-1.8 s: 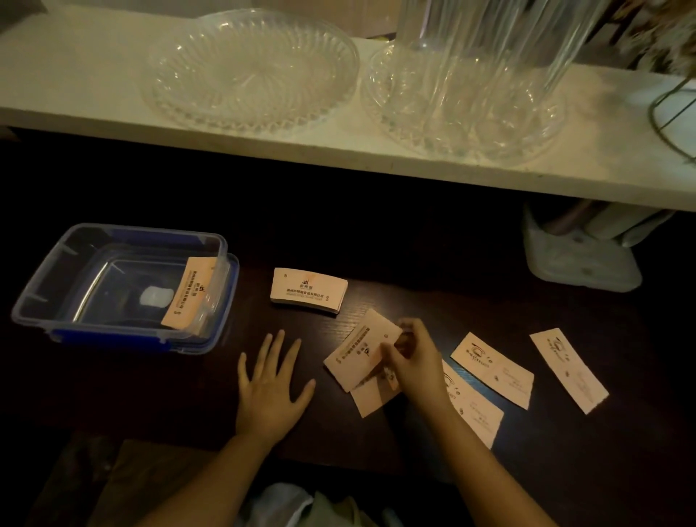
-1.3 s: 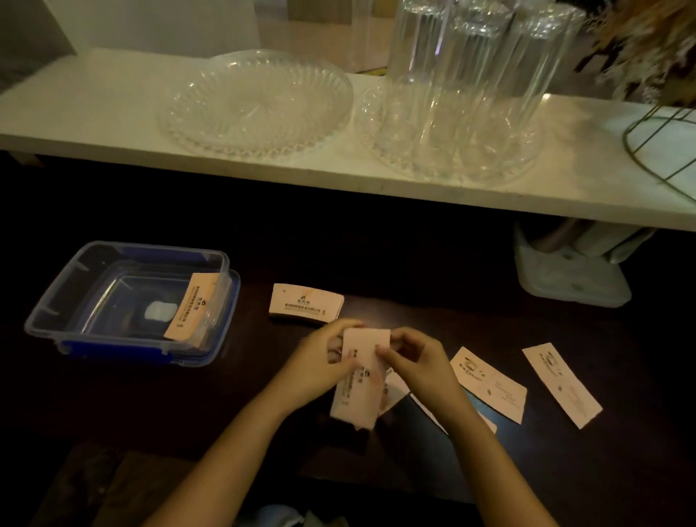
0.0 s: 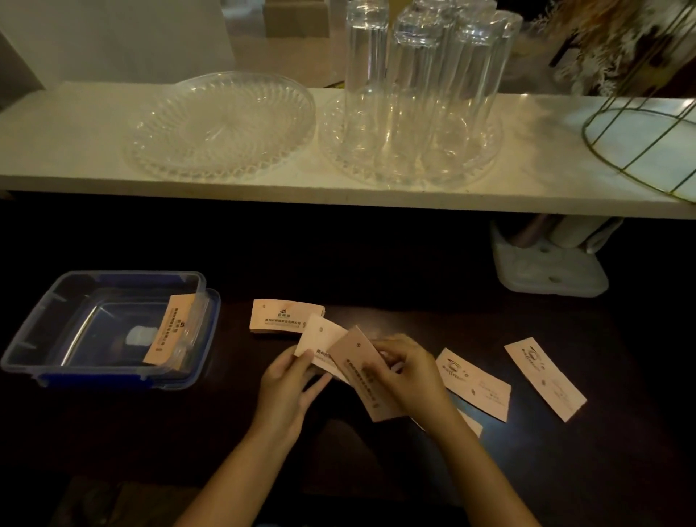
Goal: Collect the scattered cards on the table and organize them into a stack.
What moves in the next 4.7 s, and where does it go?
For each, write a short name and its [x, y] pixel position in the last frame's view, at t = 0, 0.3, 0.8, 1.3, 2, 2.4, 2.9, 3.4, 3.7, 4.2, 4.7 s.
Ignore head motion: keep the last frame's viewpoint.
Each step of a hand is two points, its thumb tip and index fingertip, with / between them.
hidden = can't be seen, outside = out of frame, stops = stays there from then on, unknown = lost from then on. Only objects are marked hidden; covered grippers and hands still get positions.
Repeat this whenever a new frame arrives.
pink printed card: [323, 346] [331, 343] [302, 350] [314, 356] hidden hidden hidden hidden hidden hidden hidden
pink printed card: [365, 373] [371, 372] [336, 368] [344, 373] [355, 372] [324, 374] [324, 367] hidden hidden hidden hidden
pink printed card: [462, 422] [462, 422] [462, 422] [436, 421] [397, 402] [371, 390] [369, 381] [351, 378] [349, 381] hidden hidden
pink printed card: [474, 384] [474, 384] [474, 384] [474, 384] [474, 384] [467, 382] [466, 359] [399, 385] [394, 385] [367, 363] [315, 355]
pink printed card: [545, 378] [545, 378] [545, 378] [545, 378] [545, 378] [545, 378] [545, 378] [545, 378] [545, 378] [546, 367] [371, 359]
left hand: [313, 351]/[318, 338] [331, 355]/[337, 342] [296, 367]/[299, 353] [306, 373]/[313, 358] [345, 385]/[351, 367] [327, 389]/[327, 369] [327, 383]/[324, 365] [347, 385]/[344, 365] [350, 389]/[349, 370] [327, 373]/[323, 356] [305, 372]/[301, 353]
right hand: [366, 357]/[355, 338] [371, 357]/[378, 321] [445, 412]/[451, 384] [428, 457]/[442, 412] [413, 407]/[407, 376] [480, 409]/[490, 366] [491, 380]/[485, 368] [423, 391]/[432, 370] [468, 382]/[480, 352] [565, 393]/[567, 386] [398, 364]/[398, 337]

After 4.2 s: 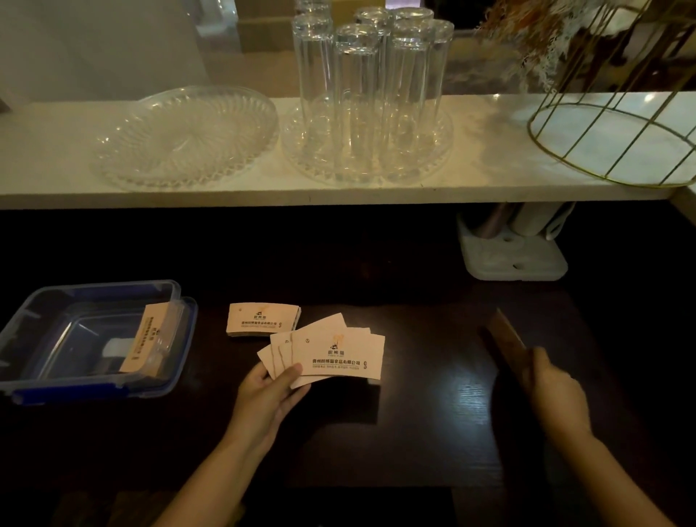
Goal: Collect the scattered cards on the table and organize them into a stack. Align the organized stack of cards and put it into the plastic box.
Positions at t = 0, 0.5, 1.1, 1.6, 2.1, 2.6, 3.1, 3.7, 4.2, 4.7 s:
pink printed card: [338, 354] [284, 349] hidden hidden hidden hidden hidden hidden hidden hidden
pink printed card: [511, 348] [340, 349] [274, 376] [267, 320] [269, 328] [267, 352] hidden hidden hidden hidden
stack of pink cards: [263, 318] [263, 318] [263, 318] [265, 325] [268, 332] [270, 339] [299, 355] [315, 355] [314, 363] [293, 348]
left hand: [299, 366]/[295, 350] [278, 366]/[273, 349] [241, 382]/[238, 359] [238, 319]/[239, 312] [240, 326]/[242, 312] [249, 343]/[255, 314] [270, 345]/[275, 334] [263, 355]/[282, 336] [294, 386]/[286, 353] [287, 353]/[277, 335]
right hand: [528, 371]/[530, 364] [366, 352]/[366, 327] [297, 366]/[297, 336] [283, 318]/[301, 300] [280, 331]/[301, 311] [283, 354]/[297, 306] [315, 369]/[313, 327] [324, 374]/[334, 327] [326, 379]/[331, 336] [298, 362]/[314, 338]

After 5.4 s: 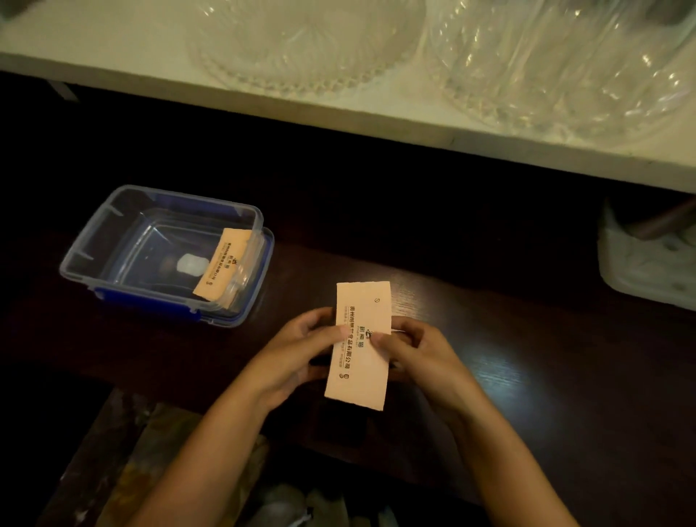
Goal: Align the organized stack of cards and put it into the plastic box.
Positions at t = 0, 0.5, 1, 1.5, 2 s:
stack of pink cards: [360, 344] [224, 314] [157, 246] [190, 258] [197, 263]
left hand: [352, 332]/[356, 312] [222, 297]/[220, 268] [149, 236]/[159, 227] [186, 249]/[196, 241] [189, 251]/[199, 252]
right hand: [370, 335]/[367, 321] [233, 297]/[242, 277] [203, 273]/[228, 275] [197, 284]/[218, 271] [195, 281]/[214, 271]

